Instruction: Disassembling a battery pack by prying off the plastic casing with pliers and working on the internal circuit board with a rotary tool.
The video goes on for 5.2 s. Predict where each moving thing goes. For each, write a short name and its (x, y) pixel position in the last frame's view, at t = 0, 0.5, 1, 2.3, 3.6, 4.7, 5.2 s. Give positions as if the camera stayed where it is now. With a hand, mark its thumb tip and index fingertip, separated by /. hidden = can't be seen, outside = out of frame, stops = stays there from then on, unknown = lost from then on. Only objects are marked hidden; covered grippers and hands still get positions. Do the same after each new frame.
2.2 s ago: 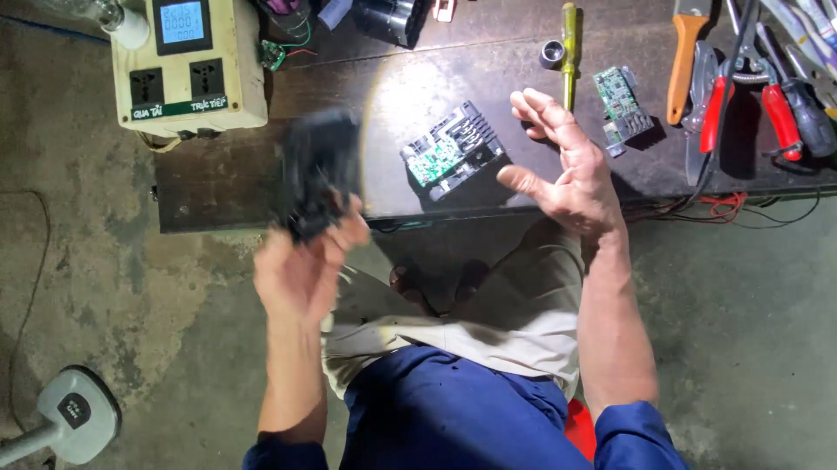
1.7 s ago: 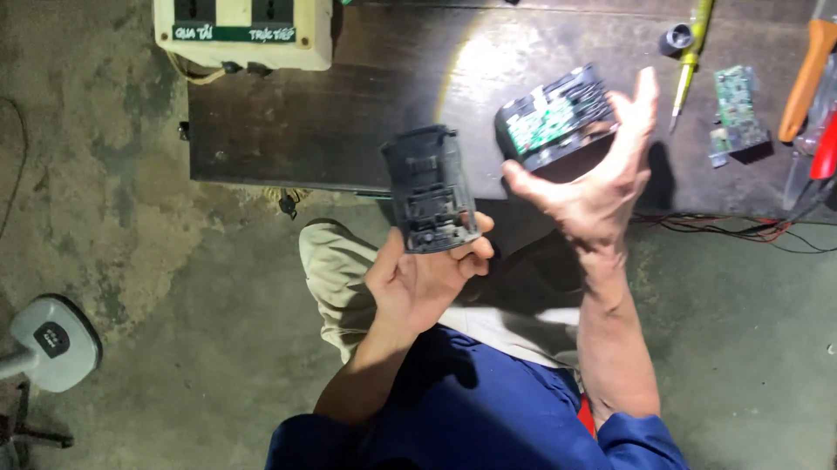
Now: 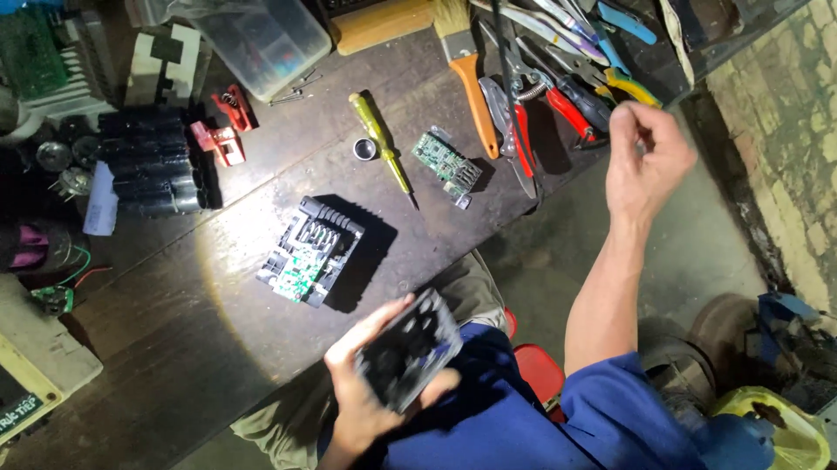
black plastic battery cover: (408, 350) (452, 243) (452, 246) (468, 318) outside (230, 395) (192, 417)
blue-handled cutting pliers: (617, 29) (617, 29) (642, 40) (532, 255) (465, 396) (517, 325) (508, 342)
left hand: (451, 370)/(369, 318) (474, 283)/(405, 231) (475, 270)/(424, 238) (445, 311)/(428, 279) outside (201, 396)/(205, 365) (161, 430)/(144, 397)
right hand: (620, 112)/(618, 106) (623, 70)/(626, 53) (590, 52)/(649, 5) (524, 274)/(522, 244) (461, 398)/(442, 360) (510, 336)/(498, 308) outside

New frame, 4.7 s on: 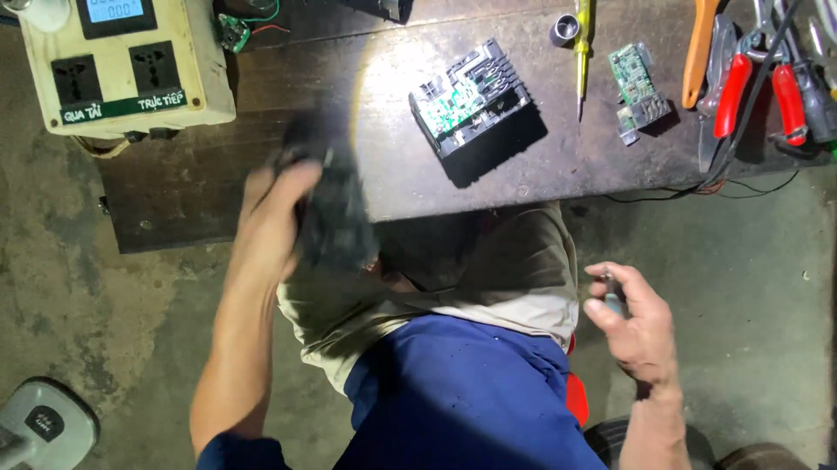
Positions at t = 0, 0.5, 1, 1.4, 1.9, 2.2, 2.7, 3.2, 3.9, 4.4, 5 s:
black plastic battery cover: (327, 196) (308, 172) (520, 307) (520, 310) (501, 328) (489, 334) (490, 321) (491, 317) stops
blue-handled cutting pliers: (612, 295) (602, 305) (590, 315) (580, 324) (528, 319) (514, 327) (508, 323) (494, 319) (491, 327) stops
left hand: (311, 173)/(318, 161) (287, 156)/(278, 132) (472, 289)/(492, 249) (484, 306)/(494, 265) (481, 341)/(496, 293) (462, 334)/(492, 313) (475, 347)/(481, 299) (479, 349)/(477, 300) (480, 354)/(472, 313) stops
right hand: (590, 309)/(589, 278) (711, 465)/(653, 435) unknown

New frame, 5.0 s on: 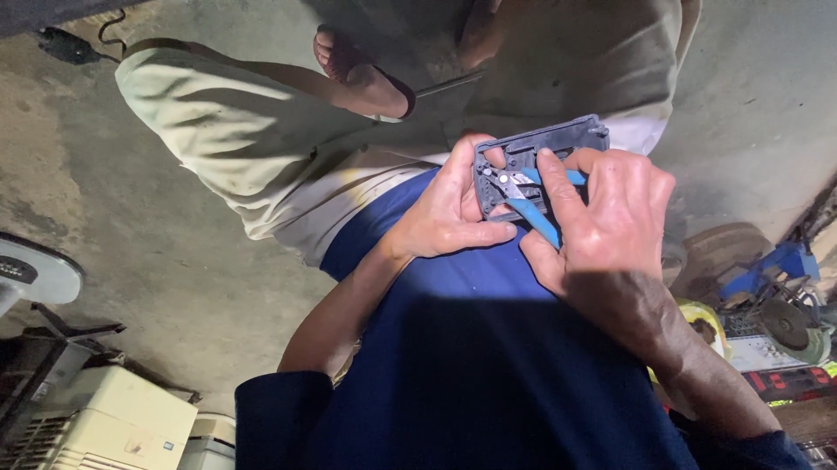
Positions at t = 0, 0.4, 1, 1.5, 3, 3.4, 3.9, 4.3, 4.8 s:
right hand: (533, 222)/(547, 157) (533, 223)/(546, 158) (517, 217)/(544, 159) (521, 214)/(544, 159) (514, 221)/(533, 153) (521, 214)/(534, 159) (524, 212)/(532, 150) (532, 210)/(529, 155) (541, 207)/(525, 160)

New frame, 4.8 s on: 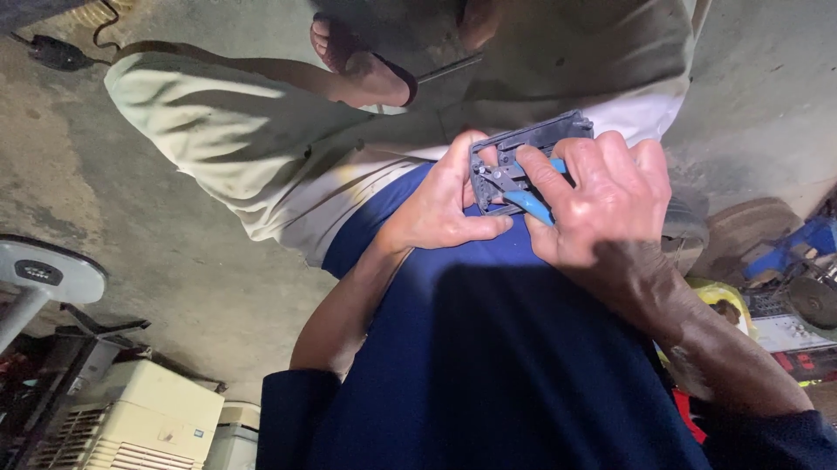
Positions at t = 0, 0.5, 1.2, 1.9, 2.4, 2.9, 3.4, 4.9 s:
black plastic battery cover: (530, 163) (528, 163) (528, 162) (532, 172) (529, 168) (529, 148) (545, 68) (481, 209)
blue-handled cutting pliers: (523, 187) (522, 186) (521, 189) (526, 196) (520, 191) (535, 189) (615, 192) (546, 181)
left hand: (511, 223)/(492, 169) (509, 222)/(491, 169) (510, 222)/(489, 171) (505, 227)/(499, 160) (505, 229)/(493, 165) (490, 207)/(476, 168) (516, 186)/(481, 124) (441, 140)/(481, 148)
right hand: (545, 199)/(526, 150) (536, 185)/(525, 153) (547, 189)/(528, 159) (547, 193)/(543, 146) (543, 192)/(539, 143) (540, 207)/(550, 143) (610, 190)/(669, 128) (528, 191)/(563, 125)

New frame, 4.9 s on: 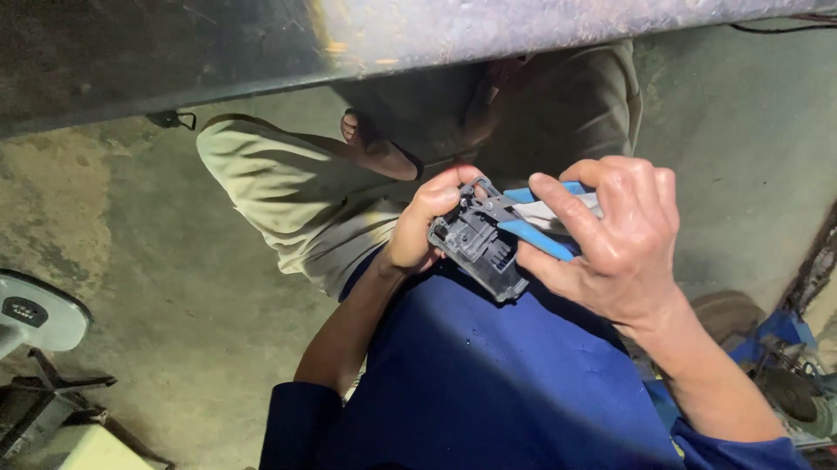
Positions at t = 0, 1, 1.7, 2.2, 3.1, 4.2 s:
black plastic battery cover: (484, 242) (515, 213) (532, 185) (530, 190) (530, 197) (523, 203)
blue-handled cutting pliers: (530, 217) (541, 220) (542, 221) (531, 225) (526, 229) (527, 238)
left hand: (459, 191)/(485, 201) (504, 257)/(498, 173) (500, 257)/(483, 179) (492, 268)/(482, 193) (492, 273)/(478, 205) (491, 275)/(481, 199)
right hand: (518, 224)/(539, 182) (536, 239)/(578, 182) (536, 234)/(581, 179) (529, 238)/(563, 184) (535, 250)/(556, 196) (509, 239)/(542, 198)

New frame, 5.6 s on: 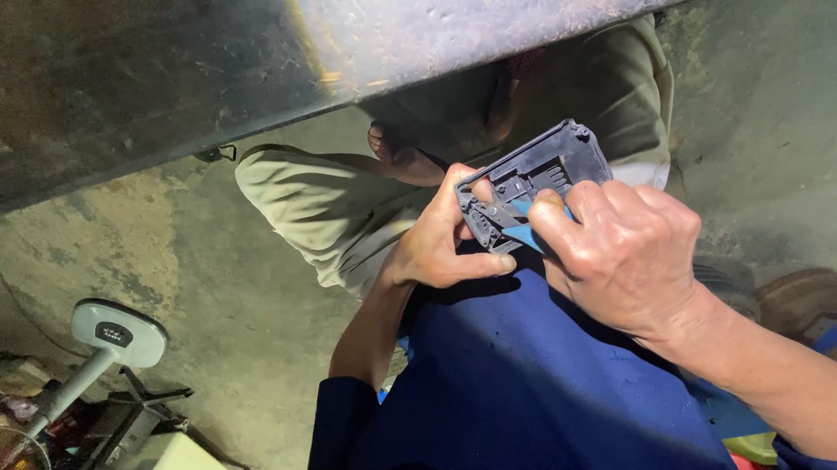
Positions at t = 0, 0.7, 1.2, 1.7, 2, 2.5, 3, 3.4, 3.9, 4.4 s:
black plastic battery cover: (532, 184) (532, 183) (534, 185) (531, 186) (531, 183) (538, 210) (540, 158) (536, 169) (542, 172) (544, 184)
blue-handled cutting pliers: (522, 222) (525, 220) (527, 226) (523, 226) (533, 231) (801, 214) (582, 236) (570, 231) (563, 236) (571, 237)
left hand: (509, 261)/(486, 204) (513, 255)/(484, 202) (514, 256)/(491, 194) (514, 255)/(488, 189) (517, 253)/(487, 195) (493, 254)/(494, 196) (507, 220)/(499, 200) (517, 238)/(506, 213) (522, 244)/(506, 213) (521, 255)/(505, 223)
right hand: (564, 222)/(558, 211) (576, 233)/(573, 227) (530, 222)/(557, 203) (569, 210)/(552, 206) (539, 224)/(559, 216) (771, 227)/(822, 197) (568, 243)/(594, 201) (561, 241)/(569, 198) (558, 236)/(557, 206) (571, 239)/(570, 207)

